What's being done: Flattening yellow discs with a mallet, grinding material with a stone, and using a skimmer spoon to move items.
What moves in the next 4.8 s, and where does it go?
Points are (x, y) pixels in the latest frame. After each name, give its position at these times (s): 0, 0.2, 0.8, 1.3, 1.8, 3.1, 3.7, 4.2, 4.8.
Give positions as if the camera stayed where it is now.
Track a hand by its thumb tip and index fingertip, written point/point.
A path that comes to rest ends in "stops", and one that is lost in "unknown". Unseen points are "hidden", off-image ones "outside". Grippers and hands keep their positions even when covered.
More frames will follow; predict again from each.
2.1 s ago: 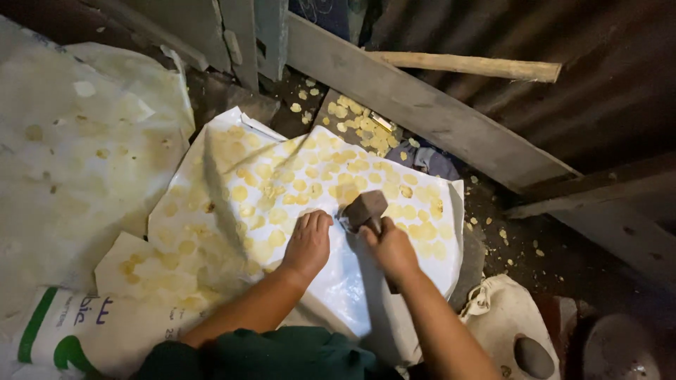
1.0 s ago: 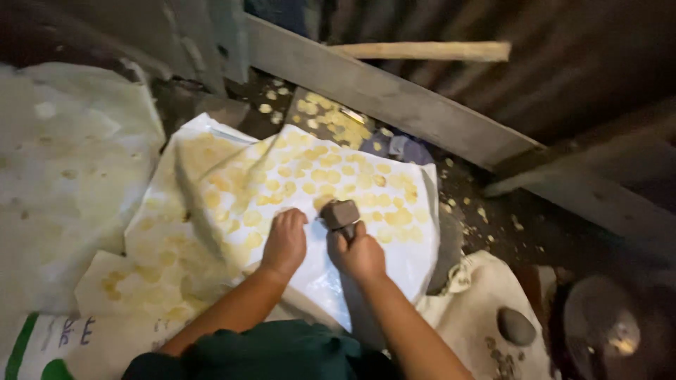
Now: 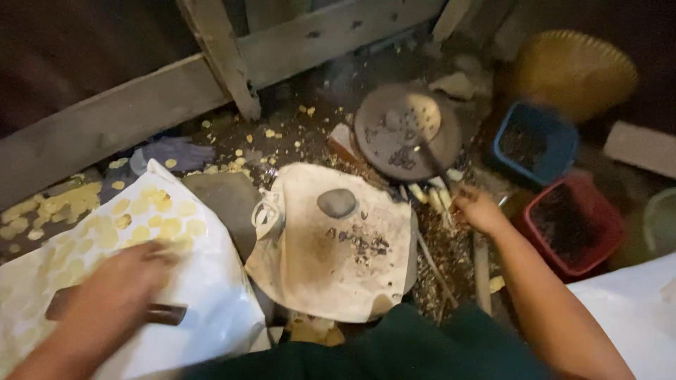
long-handled metal skimmer spoon: (428, 151) (443, 143) (443, 163) (427, 163) (423, 157) (417, 151) (412, 165) stops
left hand: (151, 277)/(167, 265) (304, 252)/(302, 251) (388, 277)/(397, 260) (357, 263)/(353, 249) (357, 265)/(352, 251) (351, 266)/(351, 250) stops
right hand: (455, 201)/(454, 192) (462, 214)/(466, 181) (469, 225)/(472, 194) (457, 214)/(453, 197) (458, 217)/(452, 196) (458, 201)/(455, 187) (462, 211)/(459, 198) (462, 207)/(462, 194) (461, 214)/(461, 199)

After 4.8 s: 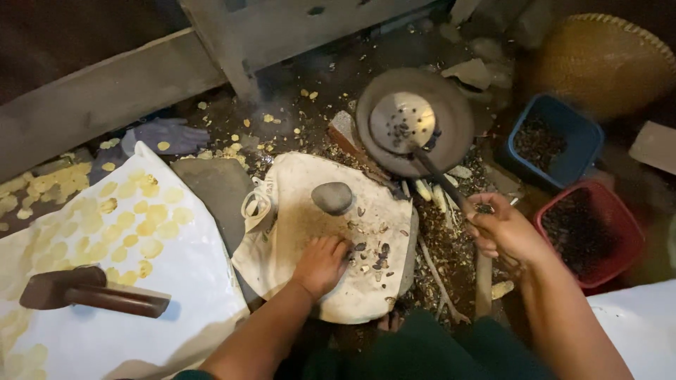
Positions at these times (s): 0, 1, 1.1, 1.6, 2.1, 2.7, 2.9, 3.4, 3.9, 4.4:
long-handled metal skimmer spoon: (421, 155) (411, 182) (393, 201) (425, 135) (415, 138) stops
rounded grey stone: (332, 196) (332, 196) (332, 196) (332, 196) (332, 195) (347, 237) (358, 226) (352, 226) (352, 223) (342, 225)
left hand: (348, 262)/(348, 249) (343, 249)/(304, 212) (346, 250)/(298, 211) (338, 246)/(330, 238) (330, 255)/(328, 243) (327, 245)/(323, 233) (327, 244)/(324, 236) (336, 244)/(330, 230) (328, 244)/(323, 238) (331, 243)/(324, 226)
right hand: (469, 216)/(470, 198) (489, 260)/(481, 236) (487, 281)/(472, 251) (469, 208)/(472, 189) (337, 215)/(322, 188) (344, 252)/(340, 226) (351, 237)/(354, 217) (350, 243)/(352, 218) (344, 234)/(351, 216) (340, 241)/(341, 216)

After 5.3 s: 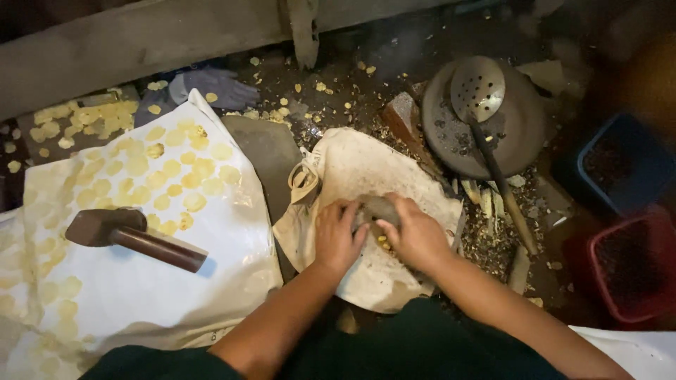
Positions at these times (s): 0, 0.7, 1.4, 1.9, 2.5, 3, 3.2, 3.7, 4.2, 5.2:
rounded grey stone: (377, 210) (386, 221) (380, 206) (387, 204) (378, 205) (387, 212) (367, 201) (374, 203) (397, 180) (401, 180)
left hand: (367, 226)/(360, 208) (365, 220)/(361, 214) (354, 226)/(359, 222) (371, 221)/(367, 209) (349, 222)/(354, 215) (365, 213)/(361, 208) (354, 217)/(348, 202) (355, 226)/(353, 199) (349, 227)/(351, 203) (354, 228)/(353, 207)
right hand: (381, 229)/(385, 204) (384, 237)/(389, 214) (379, 218)/(385, 200) (386, 224)/(393, 202) (376, 213)/(386, 197) (387, 230)/(397, 209) (371, 222)/(377, 198) (375, 220)/(382, 199) (408, 210)/(400, 189) (374, 238)/(372, 233)

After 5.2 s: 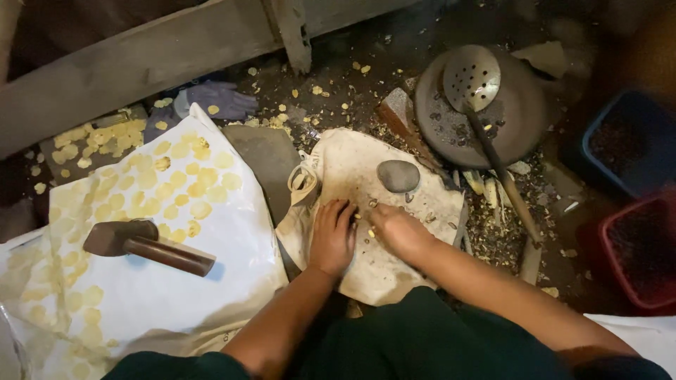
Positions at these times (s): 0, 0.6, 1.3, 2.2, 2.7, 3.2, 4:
brown square-headed mallet: (144, 245) (144, 245) (144, 245) (144, 245) (144, 245) (144, 245) (240, 226)
left hand: (356, 225)/(353, 203) (377, 232)/(377, 230) (360, 211)/(362, 209) (381, 230)/(384, 226) (362, 203)/(376, 205) (244, 163)/(261, 146) (199, 198)/(204, 194)
right hand: (375, 232)/(374, 228) (406, 224)/(403, 219) (386, 244)/(384, 239) (408, 227)/(408, 224) (379, 238)/(378, 229) (341, 186)/(335, 172) (248, 236)/(267, 220)

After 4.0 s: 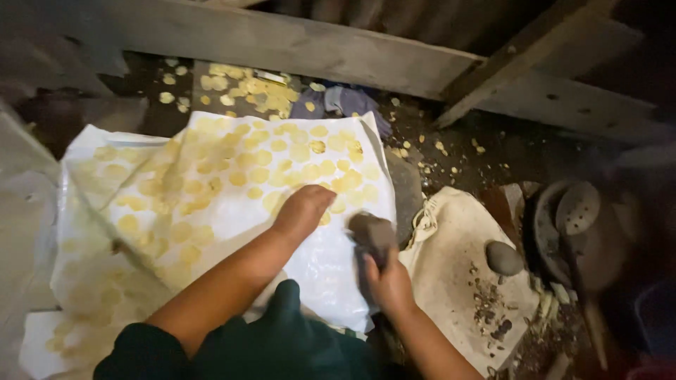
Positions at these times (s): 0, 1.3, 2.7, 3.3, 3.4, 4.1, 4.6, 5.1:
brown square-headed mallet: (377, 248) (395, 225) (397, 214) (369, 225) (376, 219) (357, 239) (339, 258) (360, 236)
left hand: (327, 198)/(331, 196) (332, 206)/(331, 202) (337, 225)/(341, 204) (306, 210)/(304, 201) (305, 210)/(304, 202) (313, 220)/(312, 217) (305, 225)/(309, 216) (292, 213)/(296, 204)
right hand: (365, 256)/(381, 249) (384, 230)/(399, 233) (381, 223)/(397, 229) (357, 235)/(375, 231) (361, 232)/(380, 233) (349, 247)/(366, 245) (341, 264)/(339, 243) (348, 249)/(364, 242)

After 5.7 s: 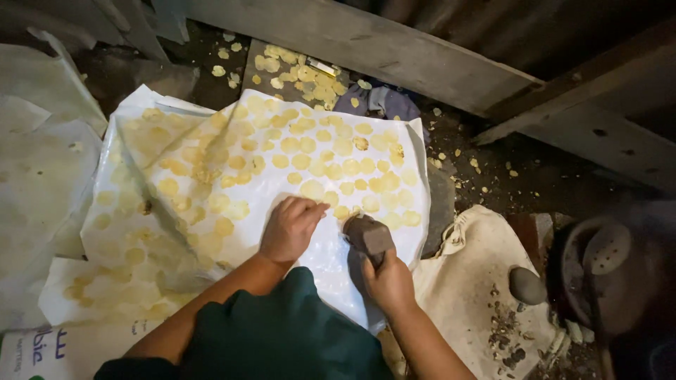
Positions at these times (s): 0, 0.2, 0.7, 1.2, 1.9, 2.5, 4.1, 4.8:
brown square-headed mallet: (373, 248) (387, 237) (361, 253) (374, 234) (345, 232) (363, 212) (395, 220) (394, 237)
long-handled metal skimmer spoon: (597, 290) (597, 290) (597, 290) (597, 290) (597, 290) (597, 290) (597, 290) (625, 303)
left hand: (323, 216)/(329, 210) (332, 234)/(341, 227) (329, 215)/(332, 200) (310, 215)/(321, 203) (306, 210)/(313, 186) (289, 210)/(297, 189) (308, 226)/(294, 191) (299, 183)/(317, 126)
right hand: (368, 258)/(383, 257) (378, 247)/(388, 247) (355, 266)/(375, 245) (365, 247)/(378, 244) (346, 247)/(359, 246) (353, 230)/(370, 232) (383, 229)/(396, 232) (578, 344)/(579, 345)

